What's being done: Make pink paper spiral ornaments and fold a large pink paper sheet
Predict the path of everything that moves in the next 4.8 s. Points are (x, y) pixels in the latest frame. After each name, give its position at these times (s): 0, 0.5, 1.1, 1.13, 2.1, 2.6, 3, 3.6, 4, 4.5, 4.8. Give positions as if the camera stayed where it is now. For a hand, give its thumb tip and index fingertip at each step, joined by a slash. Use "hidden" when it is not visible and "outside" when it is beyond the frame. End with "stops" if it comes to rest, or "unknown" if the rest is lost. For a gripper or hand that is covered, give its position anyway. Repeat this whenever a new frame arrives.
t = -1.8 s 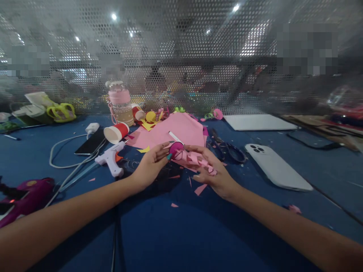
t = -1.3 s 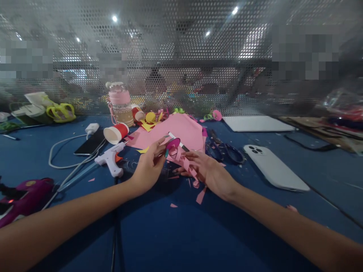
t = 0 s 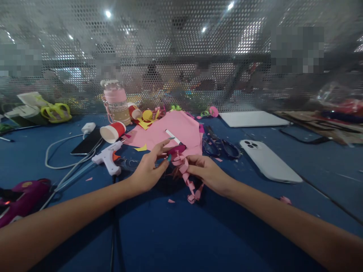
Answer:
left hand: (169, 160)/(173, 141) (172, 158)/(175, 144) (170, 160)/(175, 145) (170, 160)/(175, 145) (170, 162)/(176, 148) (169, 156)/(172, 144) (170, 157)/(173, 144) (171, 157)/(173, 144) (168, 155)/(169, 142) stops
right hand: (180, 168)/(183, 171) (181, 167)/(177, 169) (183, 169)/(178, 167) (183, 169)/(178, 167) (182, 171)/(181, 169) (185, 162)/(182, 161) (183, 163)/(187, 152) (187, 160)/(186, 155) (188, 161)/(187, 156) (191, 160)/(188, 157) (195, 153)/(192, 149)

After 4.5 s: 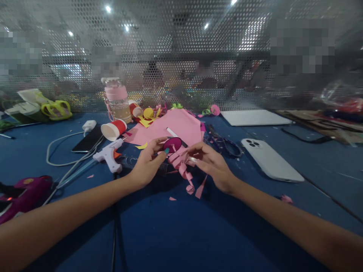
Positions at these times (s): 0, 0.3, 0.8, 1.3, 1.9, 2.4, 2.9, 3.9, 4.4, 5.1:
pink paper spiral ornament with magenta disc: (179, 159) (181, 158) (182, 161) (184, 169) (184, 171) (185, 174) (187, 174) (189, 176) (184, 165) (179, 160)
left hand: (169, 151)/(170, 139) (169, 151)/(170, 140) (172, 154)/(171, 140) (176, 160)/(178, 142) (175, 161)/(180, 143) (176, 165)/(183, 144) (175, 164)/(182, 145) (176, 167)/(185, 146) (172, 153)/(173, 139) (174, 153)/(176, 139)
right hand: (193, 158)/(189, 155) (196, 150)/(193, 147) (194, 148)/(198, 146) (183, 158)/(179, 159) (183, 163)/(183, 161) (182, 164)/(183, 162) (181, 163)/(182, 164) (183, 166)/(184, 163) (186, 153)/(180, 157) (187, 157)/(190, 149)

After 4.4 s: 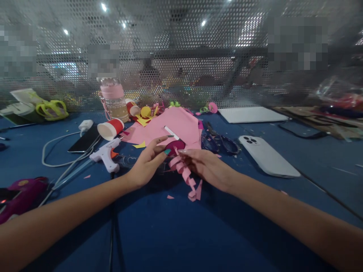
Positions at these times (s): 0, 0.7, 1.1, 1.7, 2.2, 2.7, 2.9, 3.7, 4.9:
pink paper spiral ornament with magenta disc: (181, 164) (176, 159) (177, 158) (177, 160) (176, 162) (176, 162) (176, 162) (175, 163) (188, 144)
left hand: (169, 152)/(170, 137) (171, 152)/(173, 138) (171, 155)/(173, 138) (173, 155)/(175, 139) (173, 154)/(173, 140) (172, 153)/(173, 140) (171, 153)/(173, 140) (172, 154)/(171, 143) (175, 164)/(177, 144)
right hand: (183, 151)/(177, 156) (184, 156)/(188, 147) (184, 155)/(187, 149) (184, 157)/(185, 152) (184, 156)/(184, 153) (184, 157)/(184, 153) (184, 157)/(184, 153) (183, 160)/(182, 154) (190, 152)/(193, 156)

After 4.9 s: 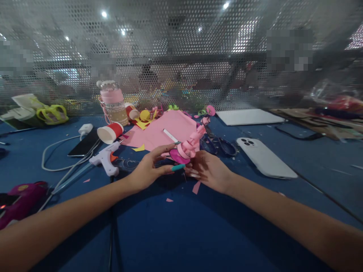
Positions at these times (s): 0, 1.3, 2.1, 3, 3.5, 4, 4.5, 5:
pink paper spiral ornament with magenta disc: (187, 147) (179, 154) (191, 153) (184, 156) (185, 157) (185, 157) (181, 159) (189, 156)
left hand: (174, 167)/(176, 147) (178, 172)/(179, 171) (177, 174)/(179, 167) (176, 169)/(176, 169) (180, 171)/(178, 173) (182, 176)/(177, 181) (174, 169)/(175, 169) (181, 184)/(183, 146)
right hand: (189, 155)/(191, 159) (183, 160)/(188, 171) (177, 163)/(186, 169) (172, 162)/(182, 178) (175, 167)/(182, 175) (173, 169)/(181, 175) (175, 163)/(184, 175) unknown

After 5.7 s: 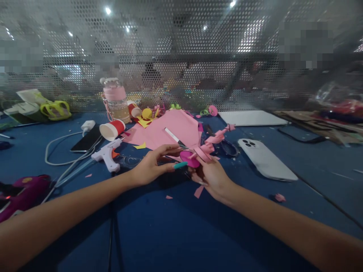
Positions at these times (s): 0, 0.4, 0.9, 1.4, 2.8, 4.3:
pink paper spiral ornament with magenta disc: (201, 153) (199, 144) (172, 117) (148, 115) stops
large pink paper sheet: (173, 132) (173, 132) (173, 132) (173, 132) (173, 132) (168, 144)
white marker with black cap: (175, 138) (175, 138) (175, 138) (175, 138) (175, 138) (187, 135)
left hand: (177, 166)/(181, 148) (159, 157)/(164, 159) (164, 168)/(165, 172) (167, 166)/(165, 167) (171, 159)/(169, 169) (172, 171)/(182, 150)
right hand: (188, 151)/(191, 160) (188, 145)/(198, 155) (169, 125)/(171, 127) (167, 102)/(158, 110) (191, 122)/(192, 128) (190, 144)/(187, 145)

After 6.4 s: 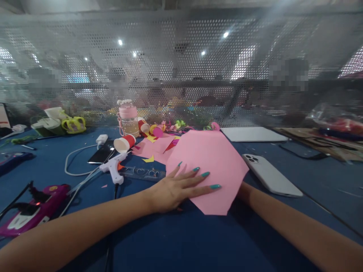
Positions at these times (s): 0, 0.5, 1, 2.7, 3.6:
large pink paper sheet: (207, 168) (237, 196) (183, 150) (189, 156) hidden
left hand: (193, 197)/(213, 187) (199, 221)/(222, 229) (182, 177)/(200, 168) (189, 210)/(193, 205) (193, 197)/(208, 197)

